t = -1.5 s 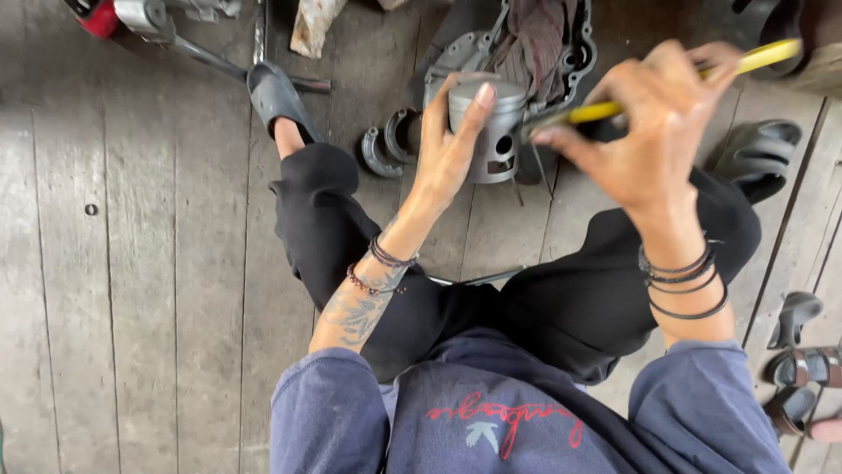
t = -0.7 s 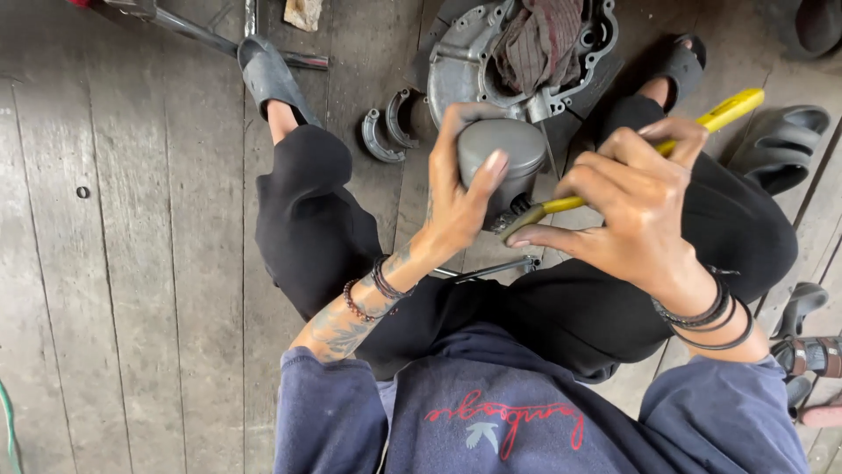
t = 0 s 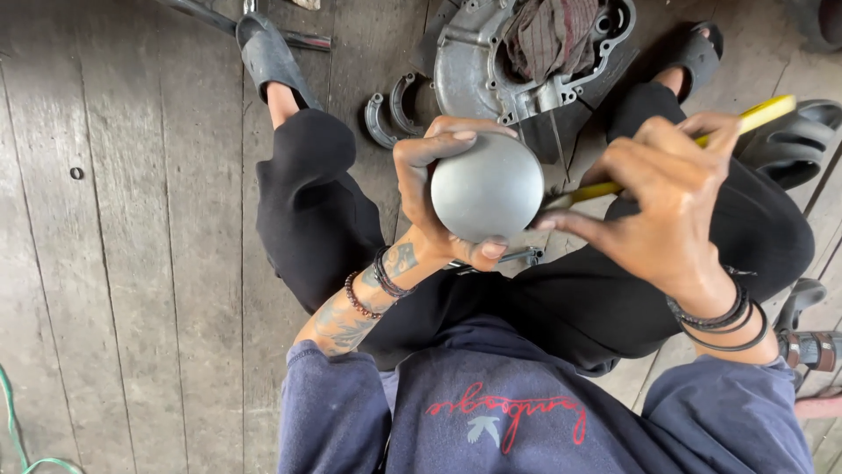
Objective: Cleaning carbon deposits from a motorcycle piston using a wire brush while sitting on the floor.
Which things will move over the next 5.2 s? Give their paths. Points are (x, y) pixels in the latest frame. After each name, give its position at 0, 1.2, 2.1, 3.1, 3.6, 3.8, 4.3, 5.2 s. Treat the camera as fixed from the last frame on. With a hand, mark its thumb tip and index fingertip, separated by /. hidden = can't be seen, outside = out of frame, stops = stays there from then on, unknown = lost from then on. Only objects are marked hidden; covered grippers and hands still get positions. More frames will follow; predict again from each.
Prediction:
silver motorcycle piston: (487, 187) (472, 208) (480, 204) (492, 117) (487, 105) (489, 101) (492, 109) (510, 129)
yellow-handled wire brush: (658, 166) (678, 157) hidden (542, 192) (592, 208) (616, 188) (585, 213) (563, 251)
left hand: (513, 239)/(464, 139) (497, 264)/(444, 169) (456, 255)/(475, 145) (438, 88)/(502, 64) (432, 70)/(519, 54) (437, 61)/(510, 55) (443, 74)/(505, 60) (459, 83)/(532, 91)
right hand: (528, 214)/(592, 191) (575, 205)/(625, 176) (533, 230)/(543, 224) (541, 196)/(533, 179) (582, 236)/(574, 165) (602, 191)/(620, 171) (573, 245)/(593, 217) (564, 287)/(567, 259)

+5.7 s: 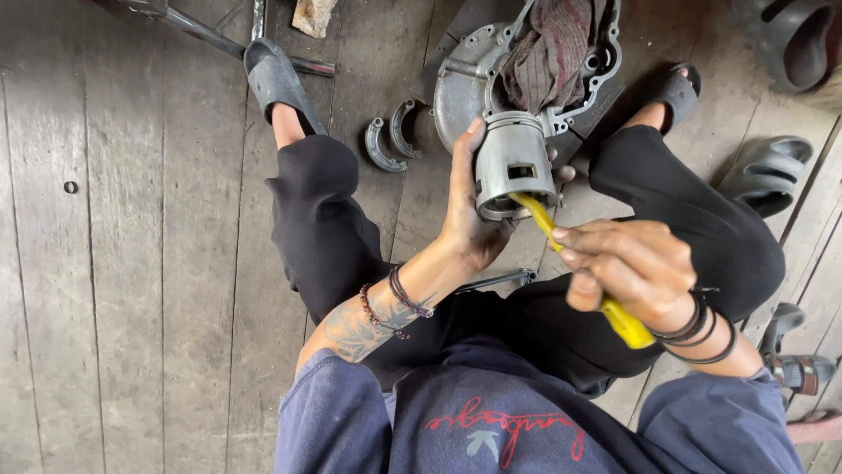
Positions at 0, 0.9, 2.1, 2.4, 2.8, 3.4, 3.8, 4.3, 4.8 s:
silver motorcycle piston: (514, 165) (491, 157) (490, 159) (490, 159) (503, 146) (526, 158) (539, 187) stops
yellow-handled wire brush: (568, 253) (602, 256) (564, 257) (560, 263) (626, 255) (643, 232) (630, 262) (633, 269) (663, 266)
left hand: (470, 127)/(537, 132) (441, 116)/(516, 120) (444, 115)/(529, 121) (444, 115)/(519, 115) (458, 118)/(505, 110) (489, 134)/(519, 135) (513, 158)/(538, 156) (519, 165)/(534, 167) (513, 169)/(535, 158)
right hand: (575, 253)/(575, 256) (583, 262)/(598, 254) (555, 263)/(573, 264) (554, 267)/(579, 274) (594, 271)/(628, 233) (597, 232)/(638, 224) (583, 236)/(608, 233) (578, 242)/(594, 232) (615, 251)/(627, 233)

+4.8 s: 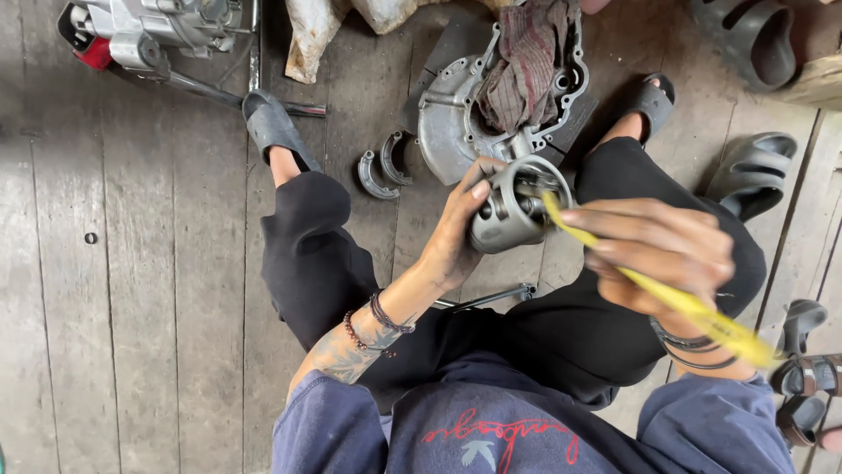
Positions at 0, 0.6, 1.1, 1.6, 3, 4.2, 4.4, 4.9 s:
silver motorcycle piston: (517, 205) (508, 216) (507, 234) (510, 239) (506, 247) (502, 242) (506, 244) (511, 244)
yellow-handled wire brush: (631, 271) (640, 284) (650, 311) (644, 318) (661, 313) (643, 320) (669, 309) (669, 310)
left hand: (485, 188)/(509, 176) (476, 209)/(505, 186) (466, 208)/(510, 205) (476, 208)/(513, 207) (486, 206)/(518, 228) (463, 216)/(502, 218) (471, 219)/(507, 218) (477, 222)/(511, 220)
right hand: (587, 260)/(594, 241) (587, 249)/(604, 254) (595, 309)/(607, 281) (592, 318)/(597, 292) (602, 301)/(619, 287) (583, 301)/(605, 290) (601, 289)/(617, 282) (607, 276)/(625, 277)

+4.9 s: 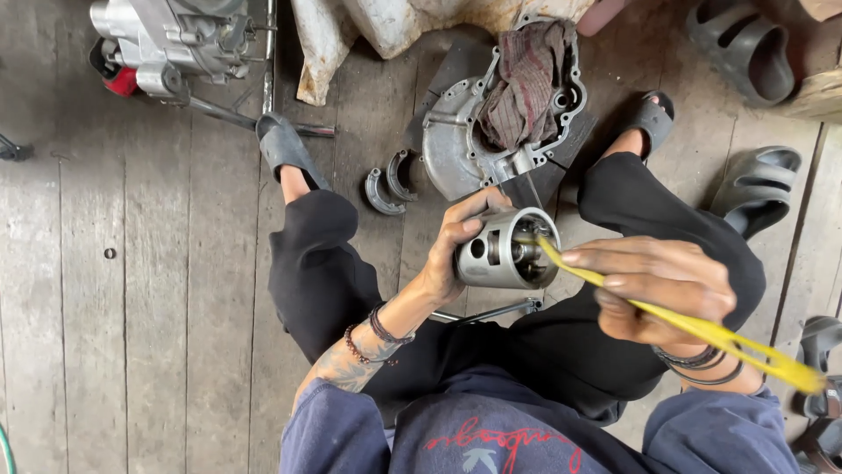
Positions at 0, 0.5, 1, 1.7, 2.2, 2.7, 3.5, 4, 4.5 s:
silver motorcycle piston: (507, 249) (502, 238) (504, 245) (499, 235) (508, 239) (512, 248) (488, 235) (485, 235) (481, 235)
yellow-handled wire brush: (658, 309) (694, 291) (695, 288) (734, 245) (688, 263) (690, 293) (742, 213) (663, 302) (703, 277)
left hand: (473, 227)/(507, 226) (467, 238)/(500, 214) (478, 249)/(499, 219) (454, 217)/(490, 213) (478, 239)/(507, 214) (492, 246)/(515, 227) (516, 289)/(482, 195) (513, 258)/(493, 202) (511, 260)/(483, 206)
right hand: (599, 278)/(614, 278) (632, 260)/(648, 263) (635, 259)/(641, 265) (798, 267)/(766, 241) (656, 239)/(668, 243) (643, 274)/(657, 282) (801, 208)/(799, 193) (601, 273)/(637, 269) (642, 250)/(652, 246)

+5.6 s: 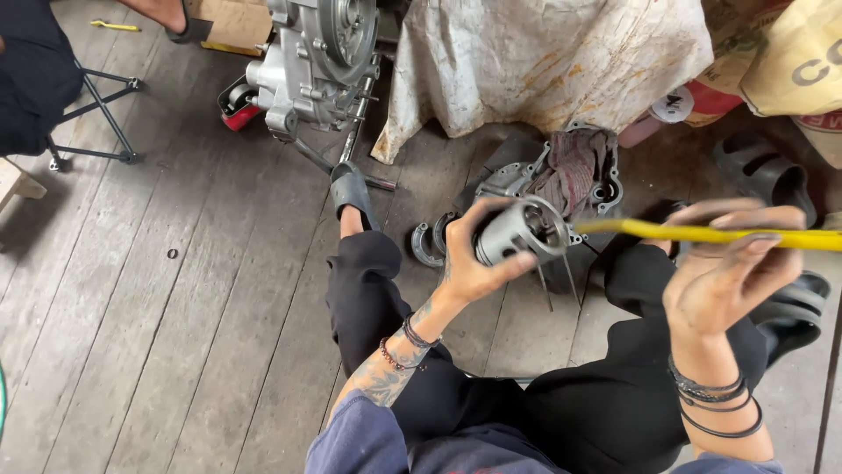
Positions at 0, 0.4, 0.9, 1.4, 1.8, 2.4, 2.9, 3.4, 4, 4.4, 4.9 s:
silver motorcycle piston: (521, 233) (490, 208) (480, 191) (505, 199) (527, 210) (512, 228) (524, 242) (520, 236) (519, 236) (521, 239) (529, 235)
yellow-handled wire brush: (710, 236) (646, 208) (588, 250) (613, 199) (619, 207) (592, 231) (631, 216) (604, 244) (608, 236) (634, 214) (603, 235)
left hand: (533, 262)/(517, 205) (475, 209)/(497, 196) (434, 176)/(486, 167) (464, 179)/(505, 171) (517, 209)/(526, 182) (491, 201)/(518, 210) (511, 215)/(544, 209) (505, 211)/(538, 212) (501, 212)/(530, 214) (505, 211)/(543, 206) (518, 215)/(543, 209)
right hand: (775, 243)/(735, 222) (674, 222)/(678, 195) (604, 271)/(587, 247) (630, 226)/(607, 194) (570, 234)/(594, 211) (544, 271)/(575, 237) (573, 242)/(610, 223) (553, 284)/(580, 252) (556, 279)/(585, 245) (580, 245)/(609, 215) (558, 279)/(583, 247)

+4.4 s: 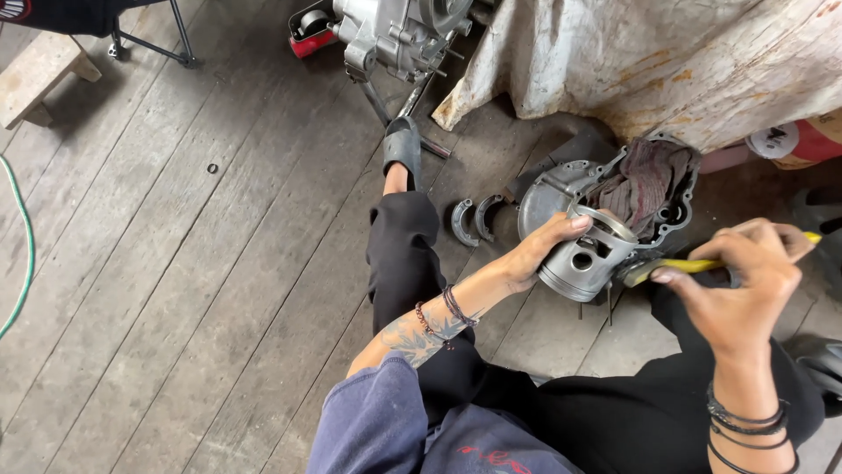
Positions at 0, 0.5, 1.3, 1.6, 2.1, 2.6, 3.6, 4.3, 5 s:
yellow-handled wire brush: (717, 262) (677, 274) (673, 272) (673, 273) (692, 278) (686, 271) (691, 260) (679, 274) (703, 270)
left hand: (582, 222)/(617, 228) (591, 229)/(612, 232) (572, 221)/(582, 217) (587, 231)/(582, 213) (579, 245)/(615, 249) (564, 231)/(604, 219) (575, 232)/(585, 223) (581, 234)/(583, 223) (583, 240)/(586, 226)
right hand: (645, 278)/(687, 256) (613, 305)/(651, 280) (601, 295)/(646, 286) (593, 287)/(646, 284) (610, 290)/(664, 287) (604, 287)/(659, 277) (620, 282)/(665, 264) (605, 296)/(658, 282) (618, 280)/(674, 277)

